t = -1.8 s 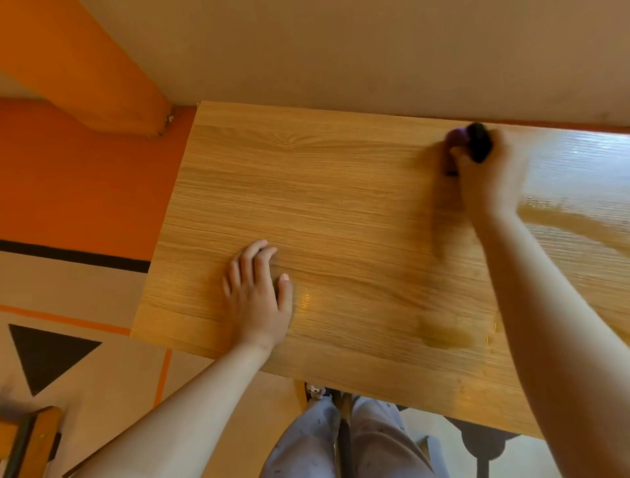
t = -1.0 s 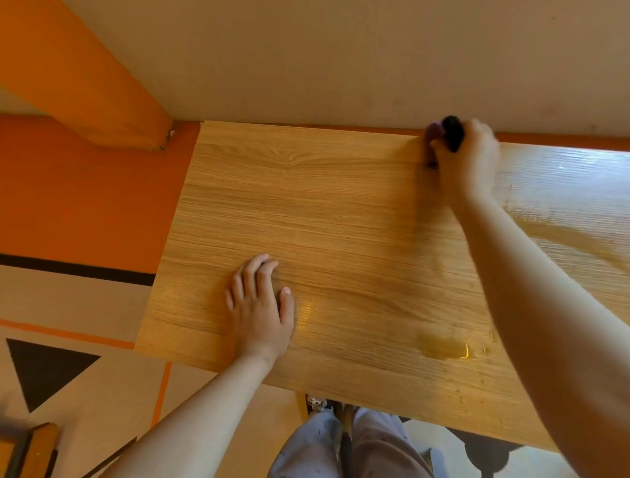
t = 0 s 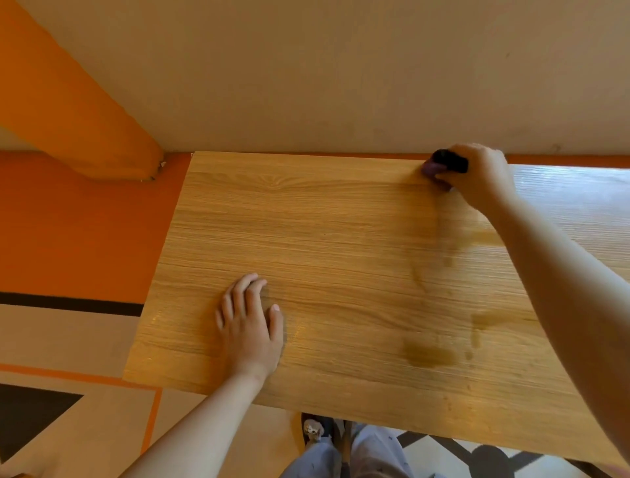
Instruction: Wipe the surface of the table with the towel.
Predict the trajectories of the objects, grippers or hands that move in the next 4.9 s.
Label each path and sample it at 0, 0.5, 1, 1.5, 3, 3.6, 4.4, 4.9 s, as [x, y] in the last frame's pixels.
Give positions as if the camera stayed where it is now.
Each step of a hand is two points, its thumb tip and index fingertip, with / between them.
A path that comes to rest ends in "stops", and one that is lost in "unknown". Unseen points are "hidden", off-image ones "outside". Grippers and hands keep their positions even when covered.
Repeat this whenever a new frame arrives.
purple and black folded towel: [444, 167] [409, 319] [407, 279] [414, 329] [416, 369] [427, 330] [453, 308] [475, 298]
left hand: [273, 306]/[264, 287] [273, 306]/[263, 288] [273, 307]/[263, 288] [273, 308]/[262, 287] [369, 335]/[366, 309] [370, 336]/[367, 310] stops
right hand: [439, 169]/[441, 158] [412, 335]/[402, 311] [403, 287]/[407, 271] [410, 339]/[413, 320] [411, 371]/[418, 373] [428, 338]/[435, 336] [452, 314]/[460, 304] [472, 305]/[484, 298]

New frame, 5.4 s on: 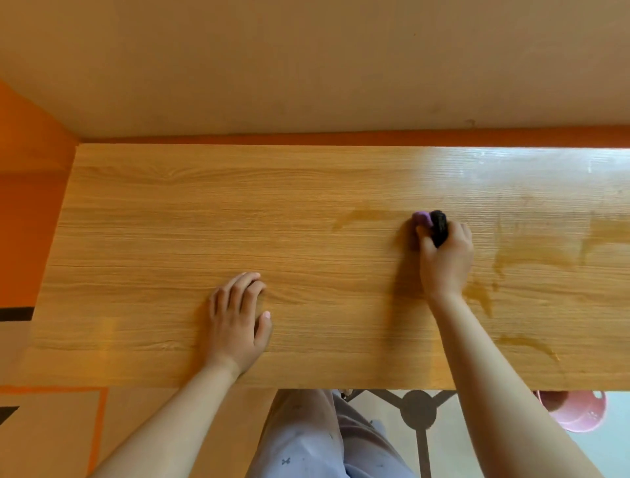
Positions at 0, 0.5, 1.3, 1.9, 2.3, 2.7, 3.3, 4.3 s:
purple and black folded towel: [430, 226] [315, 221] [361, 182] [330, 164] [407, 144] [364, 154] [436, 153] [450, 237]
left hand: [266, 313]/[262, 289] [265, 313]/[262, 288] [265, 313]/[262, 288] [265, 312]/[262, 286] [265, 312]/[262, 287] [268, 309]/[264, 288] [361, 322]/[346, 301] [363, 322]/[345, 299]
right hand: [423, 230]/[434, 233] [312, 222]/[325, 221] [358, 182]/[367, 181] [329, 161]/[338, 159] [404, 145]/[416, 141] [363, 155]/[370, 149] [434, 155]/[436, 143] [449, 247]/[448, 231]

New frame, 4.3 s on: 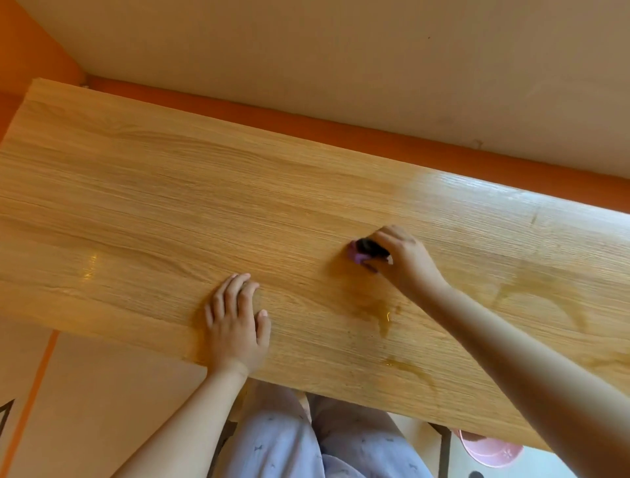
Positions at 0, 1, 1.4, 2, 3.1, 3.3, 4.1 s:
purple and black folded towel: [367, 251] [338, 368] [345, 342] [429, 407] [395, 347] [475, 367] [421, 304]
left hand: [261, 313]/[254, 287] [262, 313]/[256, 288] [263, 313]/[255, 288] [261, 311]/[254, 287] [261, 311]/[254, 287] [261, 312]/[253, 286] [326, 269]/[321, 242]
right hand: [363, 261]/[367, 244] [334, 379]/[341, 366] [338, 347]/[352, 350] [418, 400]/[434, 404] [387, 350]/[399, 354] [467, 359]/[479, 365] [417, 312]/[427, 310]

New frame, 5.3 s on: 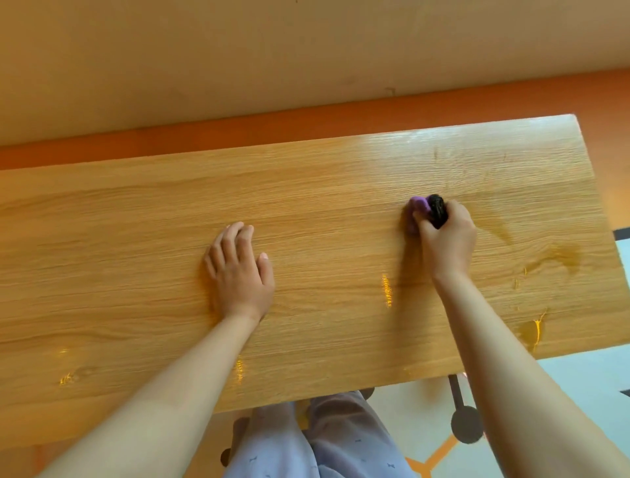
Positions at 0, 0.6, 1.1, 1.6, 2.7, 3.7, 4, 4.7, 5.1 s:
purple and black folded towel: [428, 211] [360, 193] [310, 183] [328, 146] [320, 150] [446, 245] [449, 162] [442, 276] [432, 294]
left hand: [260, 256]/[248, 231] [261, 254]/[247, 232] [261, 255]/[247, 231] [260, 254]/[247, 231] [264, 256]/[249, 233] [265, 255]/[248, 231] [379, 295]/[368, 269] [383, 298]/[373, 275] [383, 300]/[372, 277]
right hand: [418, 210]/[430, 214] [350, 189]/[369, 196] [299, 181]/[321, 189] [321, 137]/[340, 147] [319, 150]/[330, 153] [446, 254]/[447, 243] [443, 165]/[447, 151] [441, 286]/[443, 273] [427, 300]/[435, 290]

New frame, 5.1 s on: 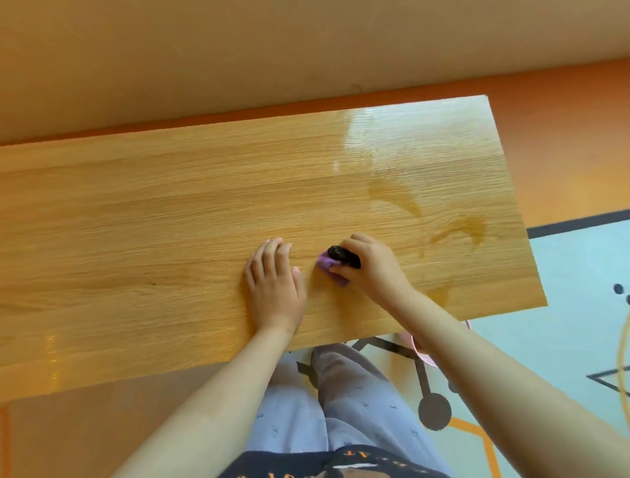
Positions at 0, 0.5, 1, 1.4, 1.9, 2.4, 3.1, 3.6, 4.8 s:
purple and black folded towel: [338, 262] [440, 305] [399, 306] [463, 297] [480, 266] [376, 258] [352, 237] [455, 199] [431, 143]
right hand: [332, 267]/[341, 258] [436, 303]/[442, 307] [396, 307]/[403, 306] [463, 299]/[469, 296] [478, 265]/[485, 263] [374, 263]/[381, 258] [349, 240]/[360, 240] [453, 197]/[460, 199] [427, 138]/[433, 143]

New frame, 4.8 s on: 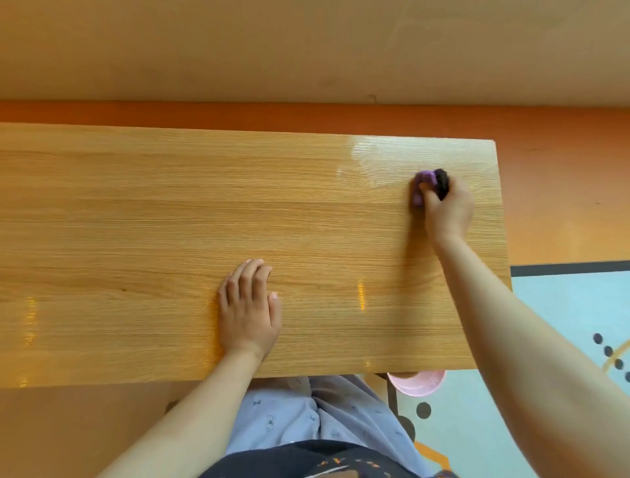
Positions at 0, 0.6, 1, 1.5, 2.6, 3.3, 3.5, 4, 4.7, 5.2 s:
purple and black folded towel: [430, 185] [388, 161] [343, 146] [448, 140] [432, 193] [444, 156] [447, 259] [472, 238] [522, 354] [538, 351]
left hand: [271, 295]/[264, 271] [271, 294]/[265, 269] [270, 295]/[265, 268] [270, 293]/[264, 271] [351, 306]/[338, 283] [350, 306]/[337, 281] [351, 305]/[337, 281] [351, 305]/[337, 282] [351, 306]/[341, 284] [352, 305]/[342, 283]
right hand: [427, 180]/[433, 185] [386, 159]/[392, 158] [340, 144]/[346, 146] [450, 137]/[453, 139] [431, 201]/[432, 190] [442, 156]/[447, 156] [445, 260]/[444, 251] [468, 237]/[467, 232] [520, 348]/[520, 353] [537, 343]/[535, 353]

